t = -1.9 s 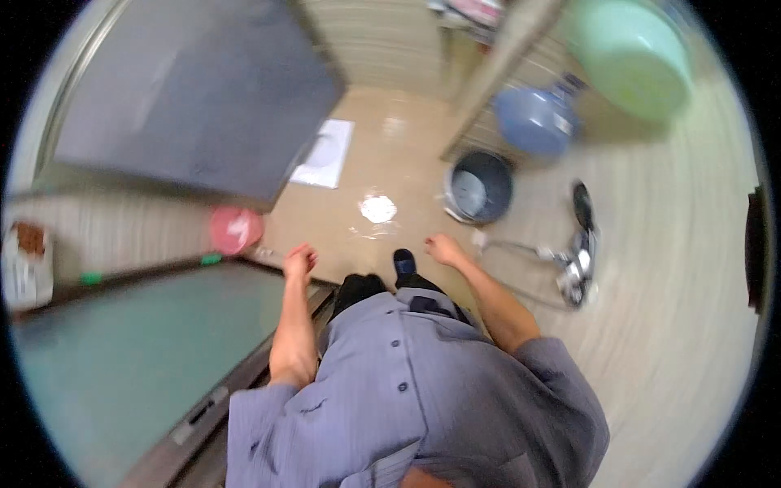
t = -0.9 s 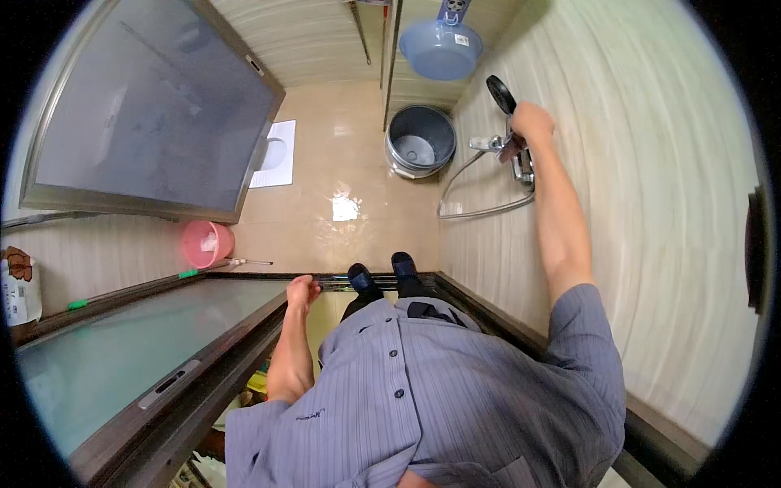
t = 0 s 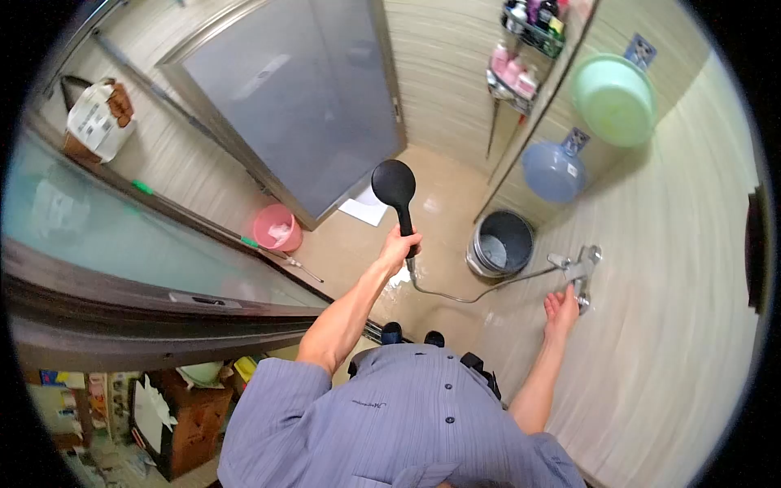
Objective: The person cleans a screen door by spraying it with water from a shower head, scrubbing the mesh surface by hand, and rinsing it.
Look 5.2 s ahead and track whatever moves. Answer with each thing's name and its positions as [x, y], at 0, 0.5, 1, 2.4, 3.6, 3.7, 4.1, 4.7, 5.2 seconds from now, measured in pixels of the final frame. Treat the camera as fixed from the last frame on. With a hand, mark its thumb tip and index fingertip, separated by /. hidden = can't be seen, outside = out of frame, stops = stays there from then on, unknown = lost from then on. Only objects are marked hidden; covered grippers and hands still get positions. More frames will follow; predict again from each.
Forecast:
black handheld shower head: [394, 185] [359, 170] [404, 188] [451, 85] [419, 155] [422, 168] [437, 204] [441, 147] [411, 192]
chrome faucet lever: [576, 273] [585, 259] stops
left hand: [422, 234]/[415, 231] [369, 211]/[358, 216] [403, 220]/[392, 222] [371, 303]/[356, 291] [348, 337]/[337, 325] [349, 336]/[337, 323] [365, 330]/[350, 317] [368, 326]/[353, 311] [363, 333]/[347, 319]
right hand: [570, 283]/[564, 287] [589, 262]/[580, 261] [431, 245]/[436, 224] [454, 115]/[460, 103] [423, 194]/[432, 186] [427, 203]/[437, 195] [444, 236]/[451, 225] [434, 187]/[443, 168] [424, 227]/[428, 217]

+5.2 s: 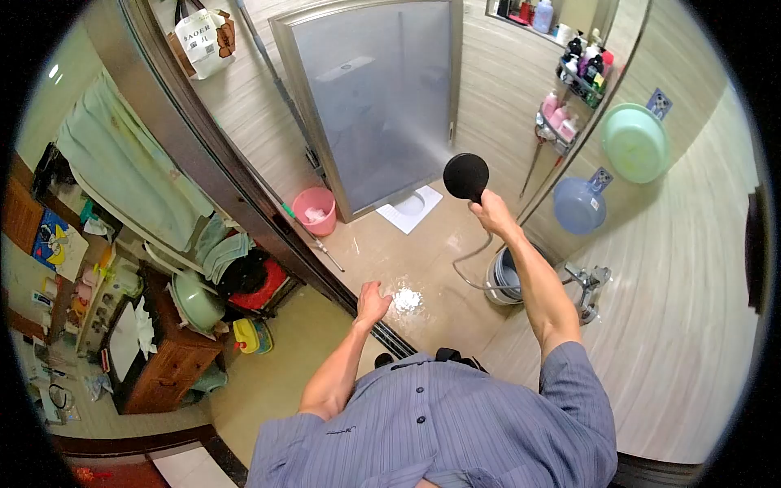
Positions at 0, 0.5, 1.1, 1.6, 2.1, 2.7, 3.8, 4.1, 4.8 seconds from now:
black handheld shower head: [466, 177] [474, 188] [427, 221] [417, 224] [415, 232] [411, 195] [400, 134] [403, 132] [402, 144]
left hand: [390, 297]/[378, 282] [391, 303]/[381, 289] [383, 309]/[371, 296] [379, 309]/[368, 297] [378, 308]/[366, 295] [382, 297]/[370, 285] [380, 292]/[368, 279] unknown
right hand: [473, 203]/[476, 197] [481, 213]/[486, 207] [444, 241]/[446, 233] [435, 242]/[438, 236] [434, 249]/[435, 241] [428, 214]/[428, 201] [413, 159]/[416, 140] [414, 156]/[417, 137] [415, 170]/[417, 151]

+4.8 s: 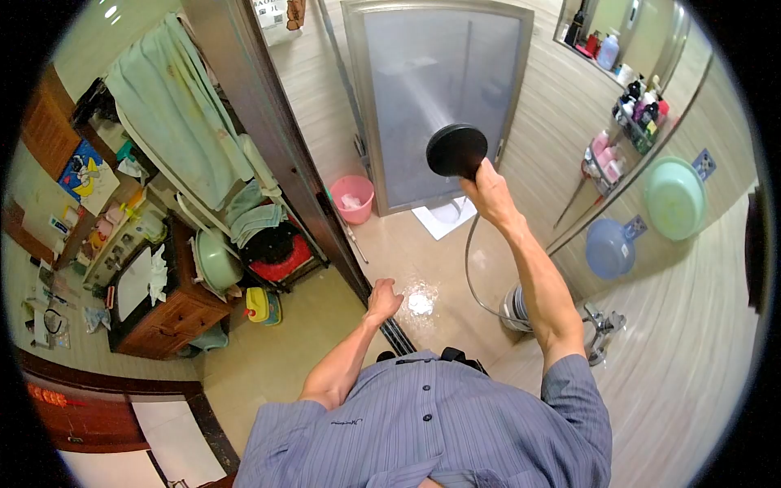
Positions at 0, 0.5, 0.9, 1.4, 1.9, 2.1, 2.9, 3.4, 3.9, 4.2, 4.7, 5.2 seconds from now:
black handheld shower head: [458, 151] [464, 158] [470, 155] [462, 140] [451, 185] [450, 197] [437, 179] [437, 161] [457, 142] [508, 135] [533, 156] [506, 193]
left hand: [400, 296]/[392, 280] [399, 301]/[391, 285] [399, 303]/[391, 288] [394, 308]/[387, 294] [393, 312]/[387, 298] [393, 312]/[387, 298] [393, 307]/[387, 292] [393, 306]/[386, 292] [397, 302]/[391, 287] stops
right hand: [465, 179]/[470, 161] [470, 186]/[475, 169] [471, 178]/[477, 162] [464, 168]/[470, 152] [462, 210]/[465, 196] [461, 221]/[462, 207] [450, 200]/[455, 188] [450, 186]/[455, 173] [462, 167]/[472, 149] [500, 159]/[514, 153] [527, 178]/[537, 172] [506, 218]/[512, 212]

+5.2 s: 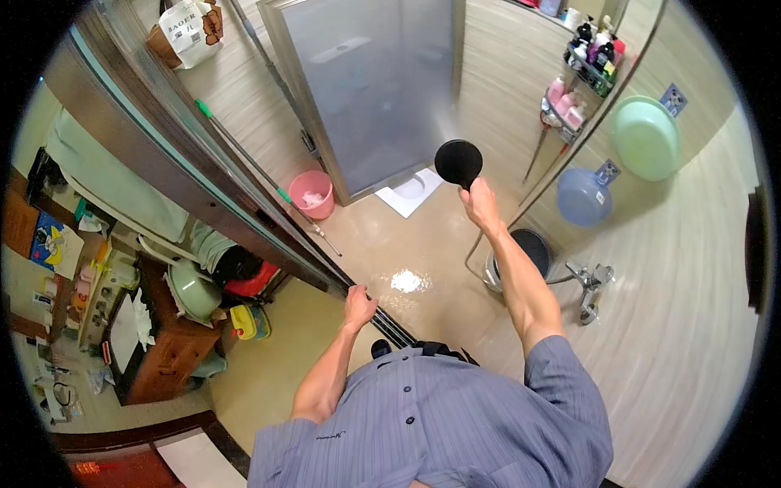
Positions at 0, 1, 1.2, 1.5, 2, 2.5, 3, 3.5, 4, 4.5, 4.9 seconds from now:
black handheld shower head: [459, 163] [421, 200] [406, 215] [397, 224] [391, 226] [406, 240] [454, 223] [458, 226] [438, 233] [400, 243] [399, 227]
left hand: [374, 300]/[365, 287] [406, 286]/[394, 272] [401, 288]/[388, 274] [393, 292]/[381, 279] stops
right hand: [463, 190]/[469, 182] [420, 226]/[427, 220] [411, 239]/[416, 230] [404, 247]/[406, 235] [403, 247]/[405, 239] [421, 260]/[420, 249] [455, 248]/[460, 241] [462, 248]/[468, 241] [445, 254]/[447, 246] [413, 263]/[411, 254] [411, 245]/[412, 234]

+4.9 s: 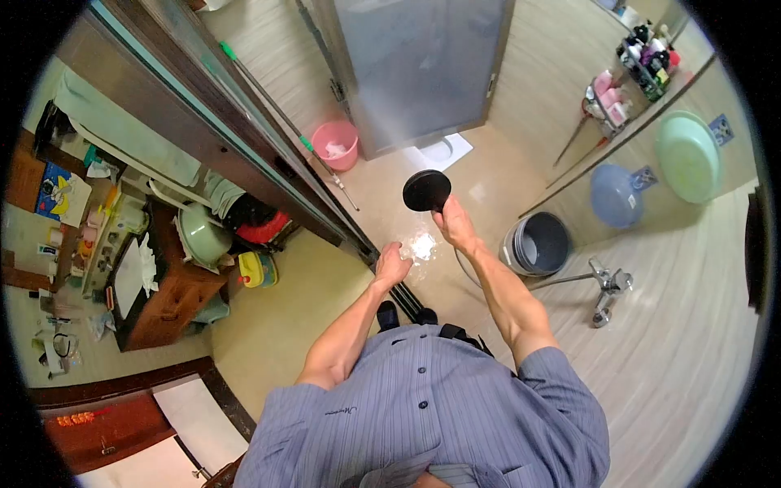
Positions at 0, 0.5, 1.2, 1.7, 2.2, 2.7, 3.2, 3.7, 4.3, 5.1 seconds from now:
black handheld shower head: [427, 192] [490, 180] [519, 127] [458, 154] [417, 161] [441, 148] [507, 173] [641, 240] [631, 256] [627, 256]
left hand: [409, 260]/[398, 244] [416, 263]/[405, 246] [430, 258]/[422, 239] [454, 227]/[443, 201] [447, 210]/[444, 206] [452, 205]/[442, 204] [498, 237]/[497, 231] [446, 236]/[443, 234] [390, 259]/[386, 254] [386, 254]/[383, 248]
right hand: [437, 212]/[439, 200] [482, 205]/[487, 198] [504, 149]/[519, 136] [452, 179]/[462, 163] [495, 209]/[513, 187] [531, 268]/[554, 254] [506, 213]/[515, 211] [630, 273]/[632, 275] [627, 278]/[629, 280] [563, 214]/[575, 223]

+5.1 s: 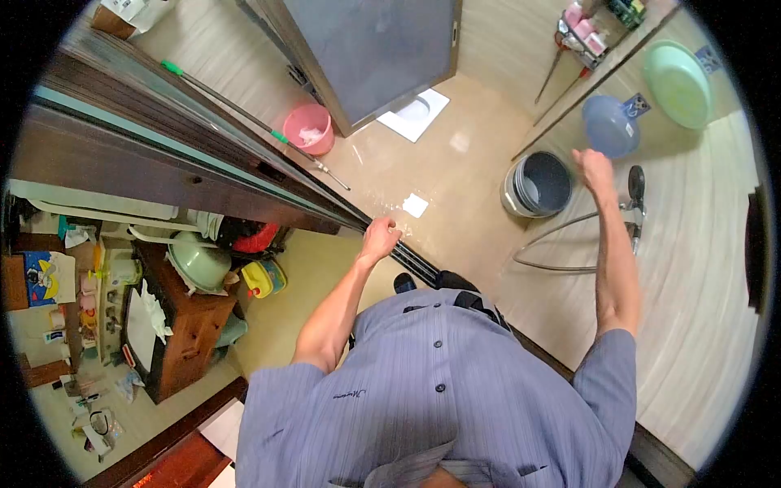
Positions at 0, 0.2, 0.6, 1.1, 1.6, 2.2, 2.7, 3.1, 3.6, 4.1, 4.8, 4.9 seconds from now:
metal-framed mesh screen door: [372, 51] [372, 51] [372, 51] [372, 51] [372, 51] outside outside outside outside outside [505, 7] [510, 13]
left hand: [399, 233]/[393, 226] [395, 232]/[388, 224] [401, 190]/[392, 184] [361, 79]/[353, 74] [284, 8]/[267, 7] outside outside outside outside outside [548, 1]/outside [563, 11]/outside
right hand: [572, 155]/[585, 162] [539, 158]/[544, 148] [500, 118]/[501, 105] [492, 71]/[490, 61] [507, 79]/[507, 73] [494, 98]/[498, 97] [486, 95]/[491, 97] [483, 87]/[486, 87] [499, 67]/[498, 66] outside outside outside

